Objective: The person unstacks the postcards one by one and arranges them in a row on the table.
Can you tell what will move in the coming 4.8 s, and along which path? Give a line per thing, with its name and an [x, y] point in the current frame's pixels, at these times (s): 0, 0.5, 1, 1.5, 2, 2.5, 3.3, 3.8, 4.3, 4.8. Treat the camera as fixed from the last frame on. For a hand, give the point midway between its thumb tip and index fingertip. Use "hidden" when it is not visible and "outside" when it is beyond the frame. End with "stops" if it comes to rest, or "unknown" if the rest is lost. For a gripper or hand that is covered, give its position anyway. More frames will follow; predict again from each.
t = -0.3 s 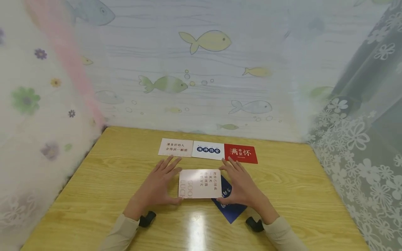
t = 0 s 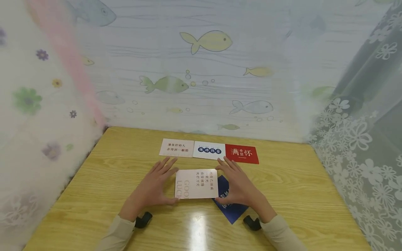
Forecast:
pale pink Good Luck postcard: [197, 183] [187, 180] [175, 169] [162, 160] [153, 150] [150, 146] [146, 144] [145, 144] stops
left hand: [177, 184] [166, 179] [156, 170] [144, 160] [136, 149] [134, 146] [130, 144] [129, 144] [128, 145] [132, 145]
right hand: [213, 184] [203, 179] [190, 168] [176, 160] [167, 152] [163, 149] [158, 146] [157, 147] [157, 146] [168, 142]

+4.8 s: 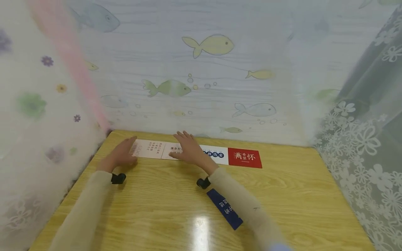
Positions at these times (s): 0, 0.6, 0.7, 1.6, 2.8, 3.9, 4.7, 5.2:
dark blue postcard with white text: [226, 207] [226, 207] [226, 207] [235, 224] [236, 231] [225, 230] [226, 225] [227, 224]
left hand: [135, 148] [184, 181] [193, 186] [212, 203] [208, 209] [204, 208] [202, 200] [203, 196]
right hand: [170, 145] [212, 186] [218, 191] [234, 214] [238, 220] [231, 215] [234, 208] [237, 204]

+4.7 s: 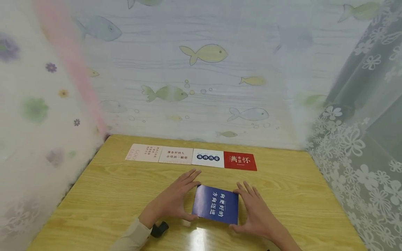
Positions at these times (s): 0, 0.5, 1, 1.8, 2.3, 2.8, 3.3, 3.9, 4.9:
dark blue postcard with white text: [215, 204] [217, 201] [222, 199] [244, 189] [254, 187] [263, 183] [271, 178] [274, 170] [273, 166]
left hand: [198, 201] [199, 198] [204, 195] [226, 186] [236, 184] [245, 181] [255, 177] [258, 169] [258, 164]
right hand: [229, 209] [232, 204] [239, 201] [258, 192] [268, 189] [276, 186] [284, 180] [286, 172] [285, 167]

